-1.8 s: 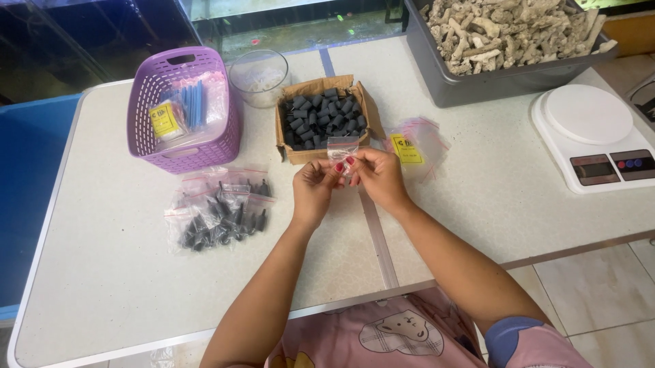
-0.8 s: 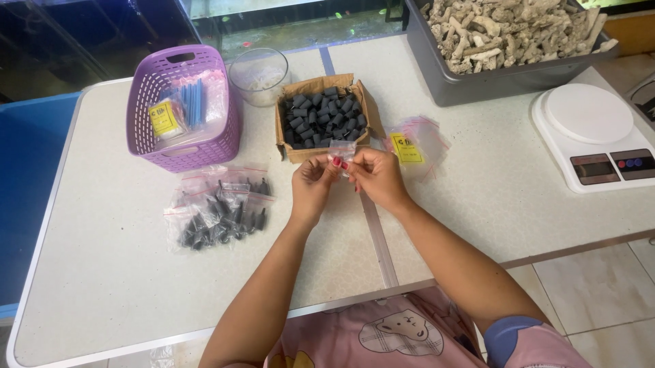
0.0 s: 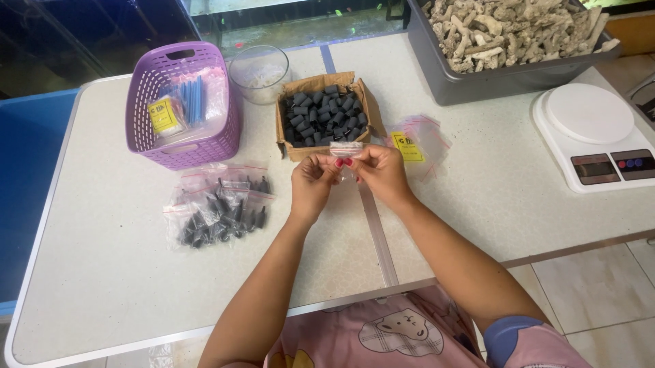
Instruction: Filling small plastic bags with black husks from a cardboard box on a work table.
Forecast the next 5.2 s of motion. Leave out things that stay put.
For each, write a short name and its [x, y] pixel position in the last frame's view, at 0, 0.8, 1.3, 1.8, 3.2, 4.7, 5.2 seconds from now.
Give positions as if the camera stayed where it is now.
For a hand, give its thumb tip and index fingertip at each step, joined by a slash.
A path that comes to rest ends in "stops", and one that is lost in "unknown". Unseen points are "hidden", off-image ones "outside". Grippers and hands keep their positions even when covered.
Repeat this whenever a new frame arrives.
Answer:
small clear zip bag: [346, 159] [344, 164] [342, 170] [344, 175] [341, 165] [344, 154] [342, 158]
right hand: [348, 159]/[350, 161] [342, 166]/[348, 166] [342, 159]/[341, 156] [340, 163]/[340, 159] [338, 163]/[337, 159] [345, 161]/[349, 166] [343, 160]/[344, 163]

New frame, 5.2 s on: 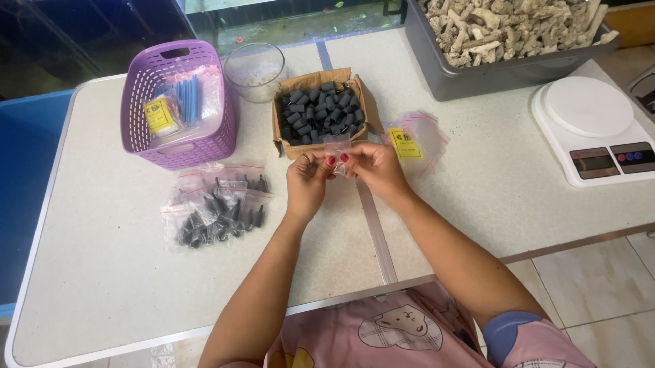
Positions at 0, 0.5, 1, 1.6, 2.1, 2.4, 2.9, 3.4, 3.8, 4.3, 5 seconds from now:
small clear zip bag: [339, 155] [339, 160] [339, 165] [341, 164] [336, 169] [341, 178] [343, 176] [341, 176] [343, 172] [336, 172] [333, 169]
left hand: [335, 156]/[335, 155] [338, 154]/[333, 152] [338, 152]/[336, 150] [343, 162]/[331, 161] [348, 175]/[331, 166] [348, 189]/[337, 173] [340, 180]/[345, 172] [336, 170]/[336, 171] [359, 194]/[344, 156] [353, 176]/[336, 166] [349, 179]/[330, 168]
right hand: [340, 157]/[341, 160] [339, 155]/[341, 159] [338, 157]/[342, 165] [345, 152]/[341, 146] [341, 172]/[338, 155] [344, 184]/[337, 164] [350, 180]/[347, 173] [350, 174]/[350, 172] [352, 165]/[352, 168] [348, 163]/[346, 159] [316, 116]/[309, 112]

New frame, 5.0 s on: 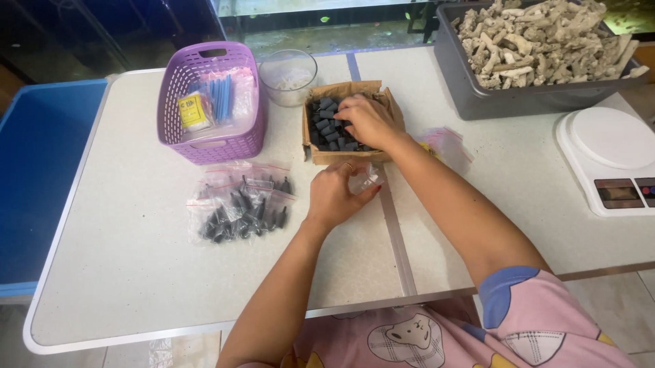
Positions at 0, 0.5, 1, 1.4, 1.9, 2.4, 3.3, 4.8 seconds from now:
small clear zip bag: [363, 178] [363, 178] [360, 175] [364, 171] [364, 175] [361, 178] [378, 166] [372, 179]
black cylindrical husk piece: hidden hidden [374, 138] [375, 162] [369, 173] [364, 179] [378, 176] [372, 185]
left hand: [379, 189]/[360, 177] [376, 188]/[360, 175] [372, 181]/[356, 170] [374, 180]/[359, 171] [378, 180]/[364, 170] [376, 182]/[367, 168] [359, 171]/[360, 172] [368, 170]/[367, 167]
right hand: [347, 125]/[341, 121] [346, 125]/[344, 124] [372, 147]/[375, 126] [379, 161]/[382, 153] [375, 167]/[375, 164] [367, 178]/[371, 175] [393, 157]/[389, 156] [381, 175]/[380, 167]

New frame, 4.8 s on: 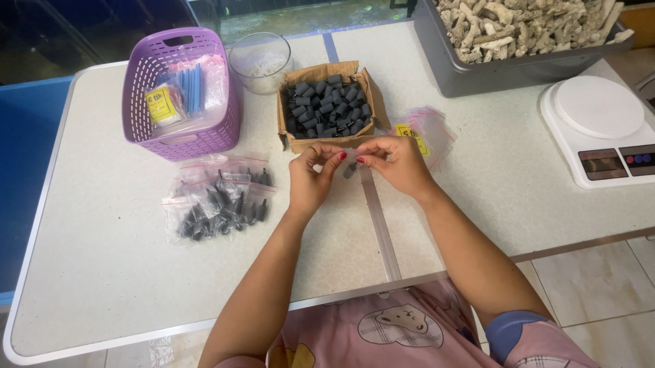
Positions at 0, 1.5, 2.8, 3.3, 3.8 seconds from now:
right hand: [359, 159]/[357, 151] [359, 157]/[358, 157] [352, 162]/[351, 163] [352, 162]/[353, 165] [358, 156]/[357, 157]

